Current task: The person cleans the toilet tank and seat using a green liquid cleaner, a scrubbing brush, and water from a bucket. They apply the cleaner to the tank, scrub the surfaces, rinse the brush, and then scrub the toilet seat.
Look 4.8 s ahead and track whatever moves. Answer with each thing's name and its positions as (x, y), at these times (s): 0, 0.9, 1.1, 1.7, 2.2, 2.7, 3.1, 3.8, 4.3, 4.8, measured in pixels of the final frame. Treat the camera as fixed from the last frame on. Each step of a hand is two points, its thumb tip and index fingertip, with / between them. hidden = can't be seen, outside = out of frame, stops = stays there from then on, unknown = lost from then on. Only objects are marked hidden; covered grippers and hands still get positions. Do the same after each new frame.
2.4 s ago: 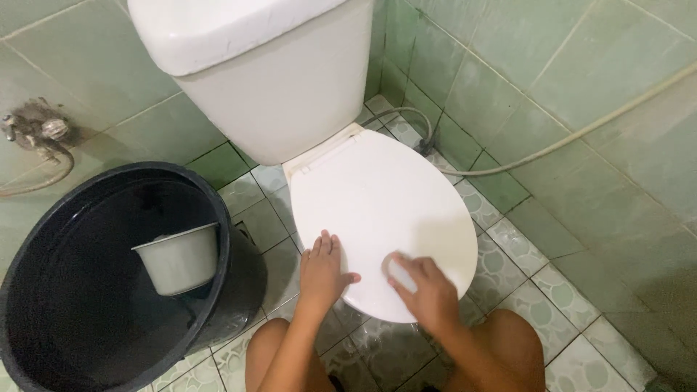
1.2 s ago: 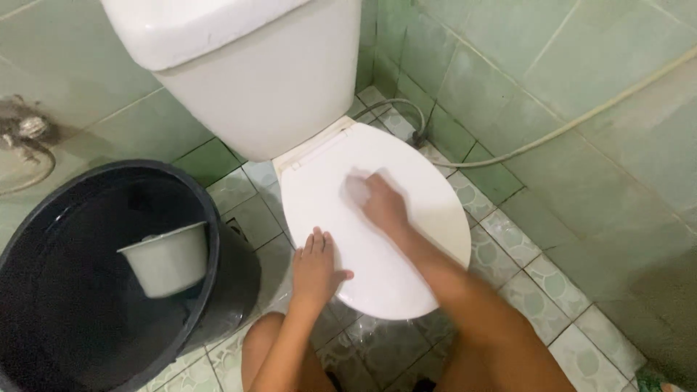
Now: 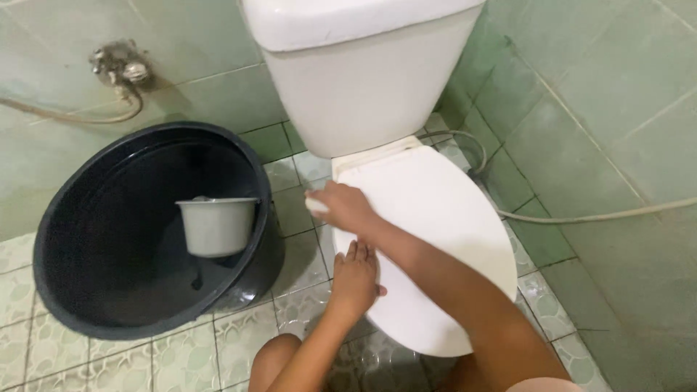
small white scrubbing brush: (318, 205) (340, 247) (431, 288) (520, 281) (520, 302) (527, 265) (466, 302) (438, 217) (515, 249) (519, 246)
left hand: (383, 291)/(369, 245) (295, 273)/(288, 248) (333, 278)/(329, 253) (378, 294)/(362, 253) (422, 317)/(410, 269) (420, 325)/(409, 271) (420, 324)/(408, 270) (428, 329)/(414, 277) (412, 300)/(398, 259) (389, 284)/(368, 246)
right hand: (321, 204)/(315, 182) (343, 264)/(339, 240) (423, 289)/(425, 274) (497, 281)/(516, 273) (503, 302)/(517, 295) (507, 265)/(529, 251) (462, 295)/(476, 274) (437, 229)/(442, 209) (490, 251)/(505, 242) (494, 251)/(514, 242)

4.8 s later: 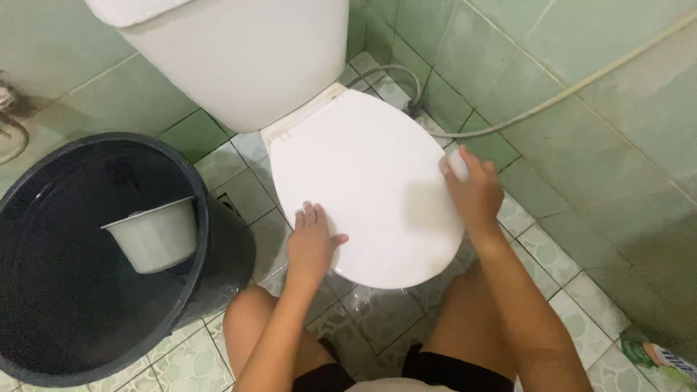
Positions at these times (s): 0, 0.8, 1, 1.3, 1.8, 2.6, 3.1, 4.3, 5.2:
small white scrubbing brush: (457, 166) (410, 220) (408, 221) (404, 221) (422, 153) (397, 120) (351, 94) (350, 92) (421, 203)
left hand: (346, 239)/(317, 209) (347, 240)/(317, 209) (349, 238)/(318, 208) (346, 237)/(315, 207) (358, 261)/(317, 209) stops
right hand: (436, 177)/(453, 163) (398, 229)/(407, 205) (396, 229)/(405, 206) (397, 230)/(404, 202) (407, 160)/(420, 141) (388, 128)/(401, 108) (346, 98)/(355, 82) (343, 96)/(354, 82) (410, 211)/(426, 189)

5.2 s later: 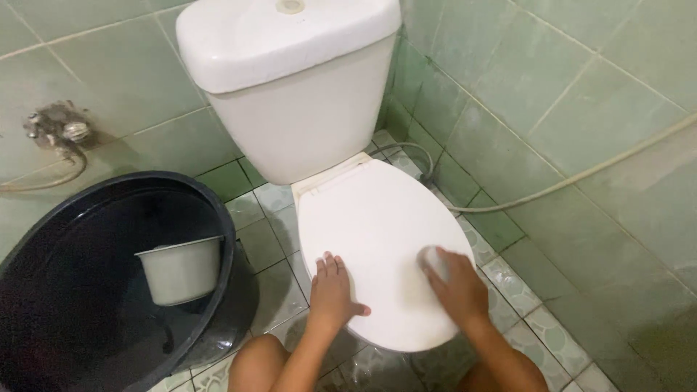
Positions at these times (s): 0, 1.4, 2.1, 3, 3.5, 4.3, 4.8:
small white scrubbing brush: (436, 262) (407, 305) (467, 239) (402, 272) (314, 187) (307, 211) (337, 203)
left hand: (370, 313)/(335, 258) (372, 313)/(339, 261) (368, 312)/(335, 261) (350, 282)/(337, 258) (378, 322)/(370, 288) (398, 338)/(374, 288) (396, 337)/(372, 288)
right hand: (425, 268)/(440, 249) (408, 307)/(415, 287) (450, 248)/(460, 238) (404, 275)/(398, 254) (314, 193)/(312, 178) (301, 218)/(301, 202) (336, 206)/(339, 194)

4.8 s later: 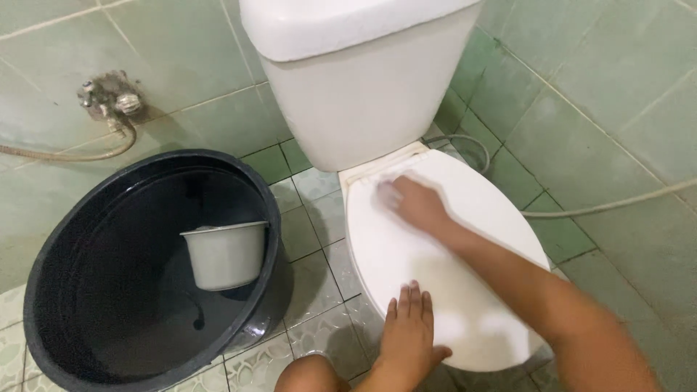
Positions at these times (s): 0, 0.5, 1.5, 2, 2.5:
small white scrubbing brush: (389, 195) (329, 219) (459, 164) (493, 164) (440, 154)
right hand: (388, 198)/(391, 185) (333, 219)/(325, 199) (452, 170)/(463, 154) (479, 172)/(494, 159) (431, 166)/(437, 152)

